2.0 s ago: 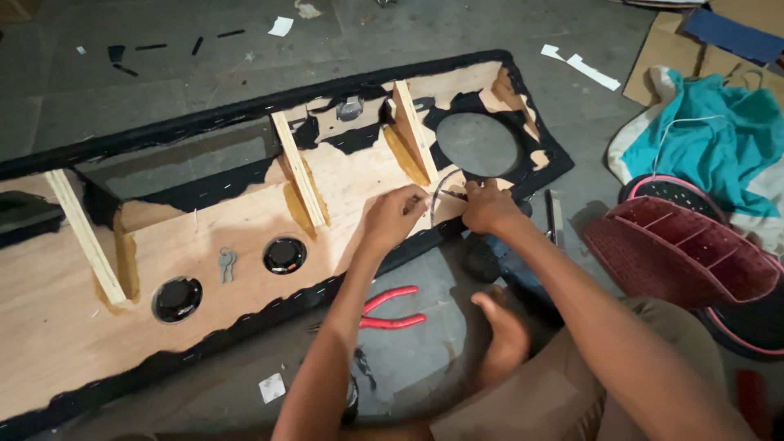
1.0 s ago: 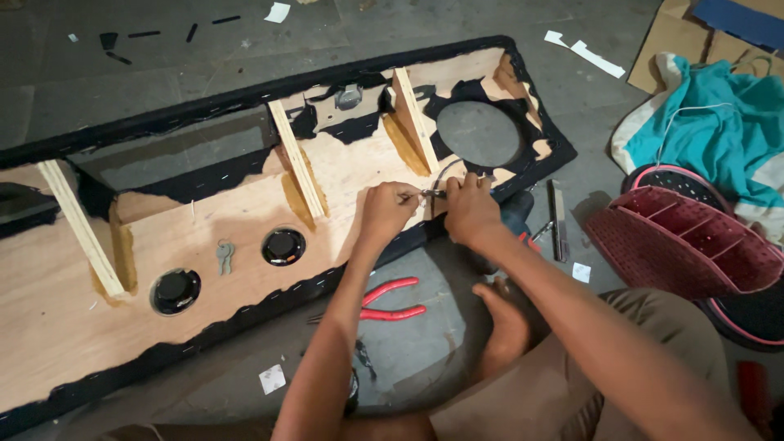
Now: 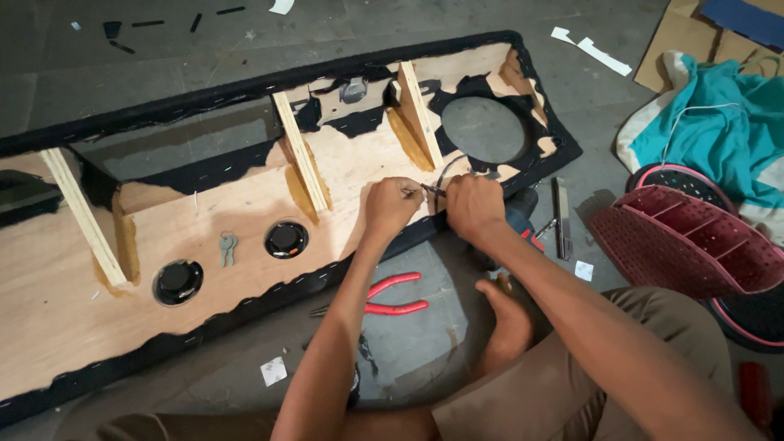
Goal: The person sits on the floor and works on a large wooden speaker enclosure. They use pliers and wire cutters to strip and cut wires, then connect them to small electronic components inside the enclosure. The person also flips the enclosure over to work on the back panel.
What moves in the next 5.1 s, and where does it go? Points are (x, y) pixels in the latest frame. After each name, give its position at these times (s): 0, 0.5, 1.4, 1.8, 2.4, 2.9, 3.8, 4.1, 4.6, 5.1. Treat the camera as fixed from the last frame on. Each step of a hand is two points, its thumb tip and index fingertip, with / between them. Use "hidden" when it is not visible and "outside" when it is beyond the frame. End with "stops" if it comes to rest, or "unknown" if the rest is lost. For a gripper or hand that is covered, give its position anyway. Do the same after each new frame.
blue-handled wire stripper: (451, 194) (456, 190) (530, 136) (492, 146) (450, 184) (449, 188) (453, 187) (453, 188) (457, 187) (460, 185)
right hand: (455, 194)/(459, 196) (460, 200)/(463, 187) (503, 142)/(511, 139) (480, 155)/(482, 135) (463, 203)/(459, 175) (461, 202)/(463, 166) (455, 196)/(455, 181) (458, 193)/(459, 182) (462, 192)/(460, 180) (465, 190)/(465, 178)

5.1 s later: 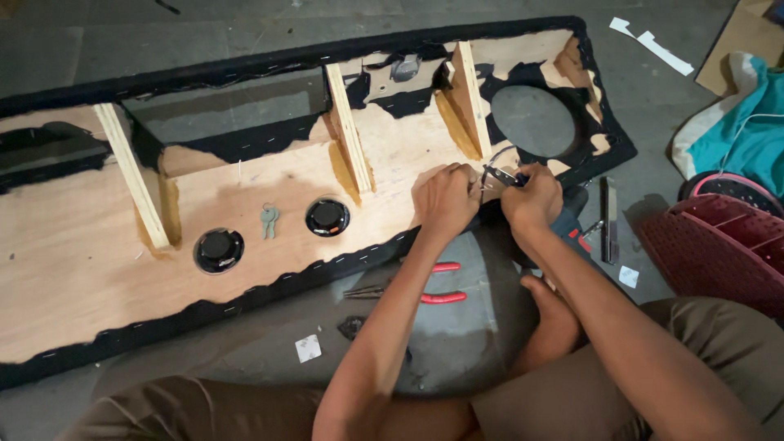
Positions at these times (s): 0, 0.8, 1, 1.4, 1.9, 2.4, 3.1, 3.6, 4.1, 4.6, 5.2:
blue-handled wire stripper: (514, 180) (510, 172) (507, 169) (509, 170) (510, 171) (515, 172) (687, 87) (521, 264) (496, 270) stops
left hand: (477, 185)/(469, 185) (481, 178)/(475, 178) (480, 176)/(475, 175) (485, 176)/(481, 176) (488, 178)/(483, 177) (484, 180)/(478, 178) (474, 178)/(473, 176) (468, 178)/(469, 165) (468, 181)/(473, 167) (471, 181)/(474, 172) (469, 181)/(464, 182)
right hand: (520, 186)/(521, 174) (503, 182)/(513, 165) (515, 185)/(515, 166) (515, 187)/(511, 163) (516, 184)/(519, 165) (505, 182)/(519, 166) (607, 162)/(614, 156) (498, 258)/(497, 254) (478, 163)/(488, 158) (479, 172)/(483, 164) (492, 169)/(488, 165)

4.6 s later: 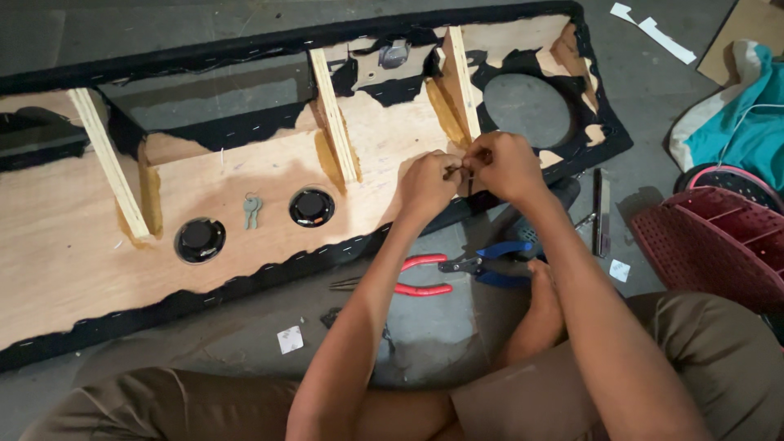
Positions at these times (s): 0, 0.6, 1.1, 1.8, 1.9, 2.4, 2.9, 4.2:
right hand: (467, 165)/(471, 157) (480, 162)/(476, 157) (470, 169)/(462, 152) (481, 164)/(475, 160) (483, 163)/(474, 160) (479, 167)/(474, 163) (466, 166)/(476, 168) (469, 161)/(473, 156)

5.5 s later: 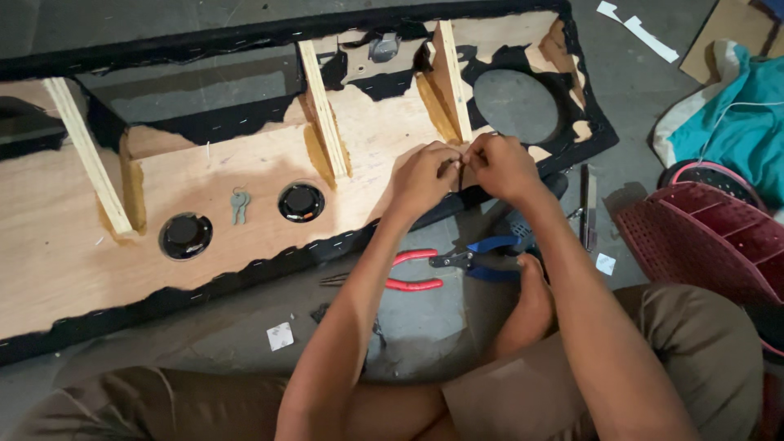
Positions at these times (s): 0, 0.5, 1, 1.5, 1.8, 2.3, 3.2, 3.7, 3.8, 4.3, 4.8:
blue-handled wire stripper: (474, 260) (474, 260) (474, 260) (474, 260) (474, 260) (409, 282) (266, 223) (271, 226) (270, 227) (275, 223) (277, 220)
left hand: (458, 164)/(460, 158) (453, 172)/(450, 169) (453, 174)/(448, 170) (450, 168)/(448, 151) (424, 168)/(401, 129) (186, 174)/(166, 162) (277, 200)/(271, 197) (220, 177)/(213, 147) (228, 180)/(223, 144) (208, 171)/(214, 160) (197, 171)/(200, 157)
right hand: (471, 157)/(471, 155) (470, 160)/(470, 159) (482, 147)/(483, 144) (469, 160)/(482, 165) (455, 227)/(463, 213) (425, 224)/(426, 224) (289, 224)/(281, 203) (287, 237)/(276, 207) (286, 236)/(274, 207) (288, 231)/(275, 204) (289, 230)/(279, 205)

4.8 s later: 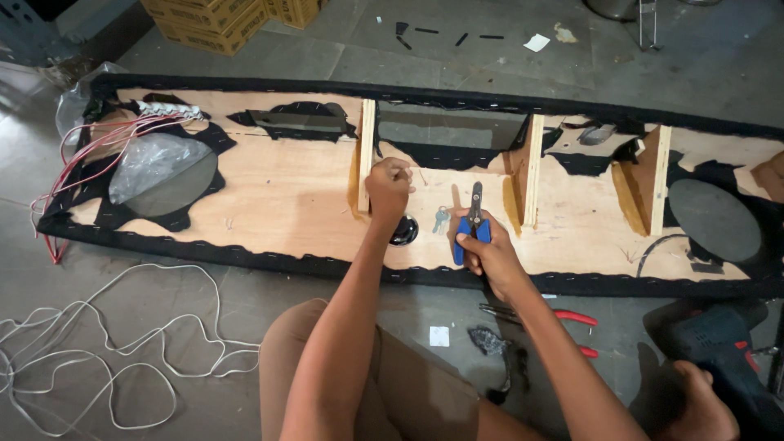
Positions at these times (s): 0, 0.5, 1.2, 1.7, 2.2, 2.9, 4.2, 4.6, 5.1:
long wooden speaker enclosure with black fabric: (439, 194) (439, 194) (439, 194) (439, 194) (439, 194) (424, 166) (389, 144) (391, 144) (379, 169)
blue-handled wire stripper: (473, 224) (466, 239) (442, 318) stops
left hand: (404, 175)/(410, 165) (402, 171)/(408, 166) (417, 187)/(429, 158) (411, 177)/(415, 166) (405, 172)/(409, 163) (368, 104)/(363, 107) (384, 106)/(334, 76) (391, 107)/(339, 65) (334, 122)/(312, 91)
right hand: (460, 239)/(458, 217) (456, 252)/(447, 243) (459, 304)/(457, 248) (448, 300)/(451, 250) (457, 293)/(432, 240) (459, 249)/(431, 197) (469, 137)/(453, 131) (470, 137)/(457, 132) (465, 188)/(442, 165)

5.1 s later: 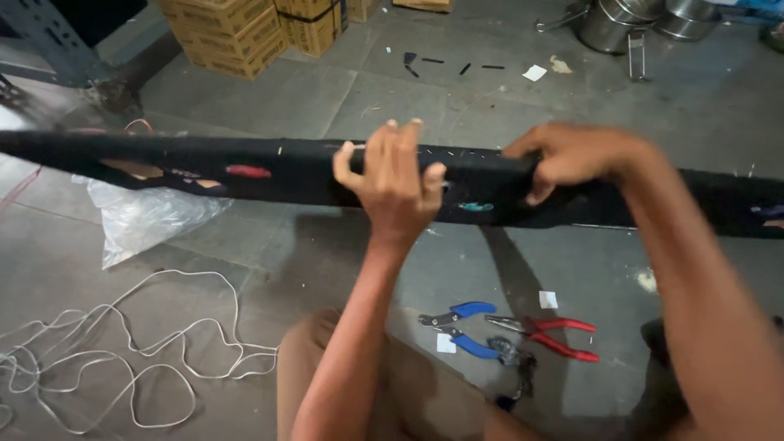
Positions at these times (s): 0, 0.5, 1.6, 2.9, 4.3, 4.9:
long wooden speaker enclosure with black fabric: (456, 184) (491, 205) (508, 211) (508, 210) (491, 178) (466, 155)
left hand: (437, 142)/(414, 113) (475, 160)/(474, 157) (468, 203)/(472, 202) (480, 205)/(480, 198) (507, 118)/(452, 135) (471, 105)/(419, 64)
right hand: (533, 202)/(504, 181) (544, 296)/(506, 248) (542, 301)/(510, 253) (543, 309)/(508, 255) (586, 213)/(549, 200) (549, 125)/(529, 82)

